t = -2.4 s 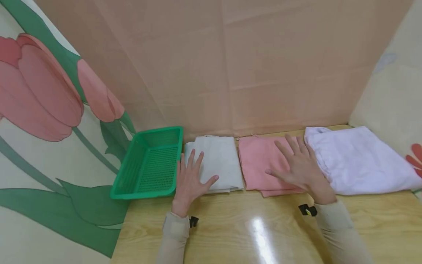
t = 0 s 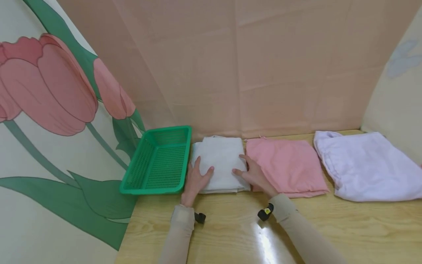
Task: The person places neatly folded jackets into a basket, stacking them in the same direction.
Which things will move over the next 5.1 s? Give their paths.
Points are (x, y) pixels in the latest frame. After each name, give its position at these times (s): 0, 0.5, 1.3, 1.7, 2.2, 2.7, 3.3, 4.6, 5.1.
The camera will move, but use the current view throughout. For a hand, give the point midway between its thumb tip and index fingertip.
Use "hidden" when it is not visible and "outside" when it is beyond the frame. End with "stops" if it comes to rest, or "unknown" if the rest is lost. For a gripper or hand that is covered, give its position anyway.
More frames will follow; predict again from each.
folded light gray jacket: (220, 165) (223, 166) (222, 166) (222, 162) (221, 154) (212, 150) (197, 145) (163, 144) (157, 148)
left hand: (213, 162) (214, 164) (216, 166) (215, 161) (213, 154) (200, 149) (184, 145) (148, 143) (143, 147)
right hand: (245, 162) (244, 161) (245, 161) (246, 156) (247, 148) (239, 143) (224, 139) (190, 138) (184, 141)

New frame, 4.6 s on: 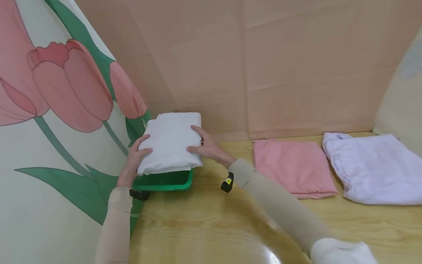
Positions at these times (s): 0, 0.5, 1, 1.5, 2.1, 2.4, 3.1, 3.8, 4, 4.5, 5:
folded light gray jacket: (171, 142) (166, 146) (164, 151) (163, 154) (165, 155) stops
left hand: (158, 141) (152, 145) (153, 151) (153, 153) (153, 148) (153, 145) (159, 140) (172, 139) (179, 140) (197, 144) (211, 145)
right hand: (197, 137) (191, 140) (189, 146) unknown

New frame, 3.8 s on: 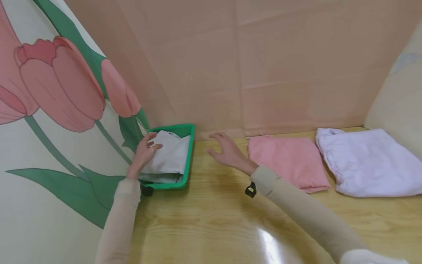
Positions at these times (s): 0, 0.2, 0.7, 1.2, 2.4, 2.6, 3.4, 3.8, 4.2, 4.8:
left hand: (166, 138) (173, 139) (192, 142) (205, 143) (234, 149) (237, 150) (254, 153) (260, 156) (266, 159) (274, 163)
right hand: (216, 143) (222, 143) (239, 143) (258, 141) (297, 144) (301, 146) (319, 155) (319, 159) (318, 163) (317, 164)

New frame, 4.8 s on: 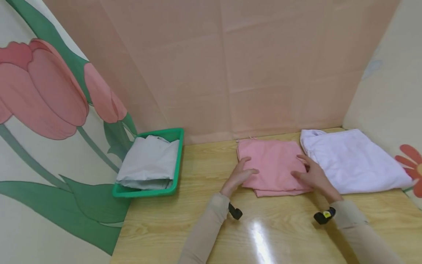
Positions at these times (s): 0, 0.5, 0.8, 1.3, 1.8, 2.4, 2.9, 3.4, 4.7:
folded pink jacket: (274, 167) (275, 169) (276, 172) (273, 169) (266, 162) (254, 157) (240, 154) (224, 152) (182, 147)
left hand: (263, 164) (261, 170) (262, 171) (257, 167) (248, 161) (237, 152) (225, 146) (208, 144) (166, 138)
right hand: (302, 163) (301, 166) (302, 168) (300, 163) (293, 158) (282, 148) (269, 143) (253, 141) (213, 135)

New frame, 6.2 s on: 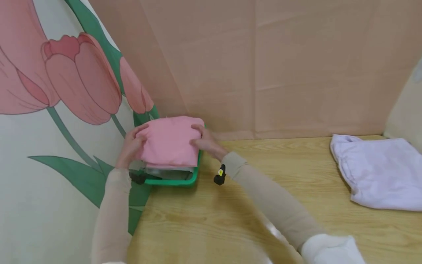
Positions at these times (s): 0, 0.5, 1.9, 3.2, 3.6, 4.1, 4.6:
folded pink jacket: (171, 142) (169, 149) (170, 156) stops
left hand: (154, 130) (152, 137) (157, 146) (189, 138) (204, 137) (219, 137) (233, 139)
right hand: (198, 134) (195, 142) (196, 150) (229, 140) (249, 137) (275, 134) (300, 134)

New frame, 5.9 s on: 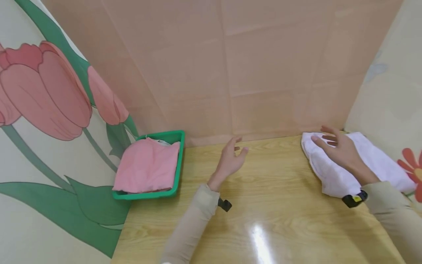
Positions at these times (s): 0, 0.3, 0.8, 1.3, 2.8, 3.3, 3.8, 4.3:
folded lavender jacket: (355, 165) (355, 165) (355, 165) (355, 165) (343, 172) (345, 175) (347, 176) (347, 178)
left hand: (253, 142) (265, 141) (281, 143) (294, 150) (329, 177) stops
right hand: (326, 132) (338, 133) (365, 132) (383, 144) (371, 164) unknown

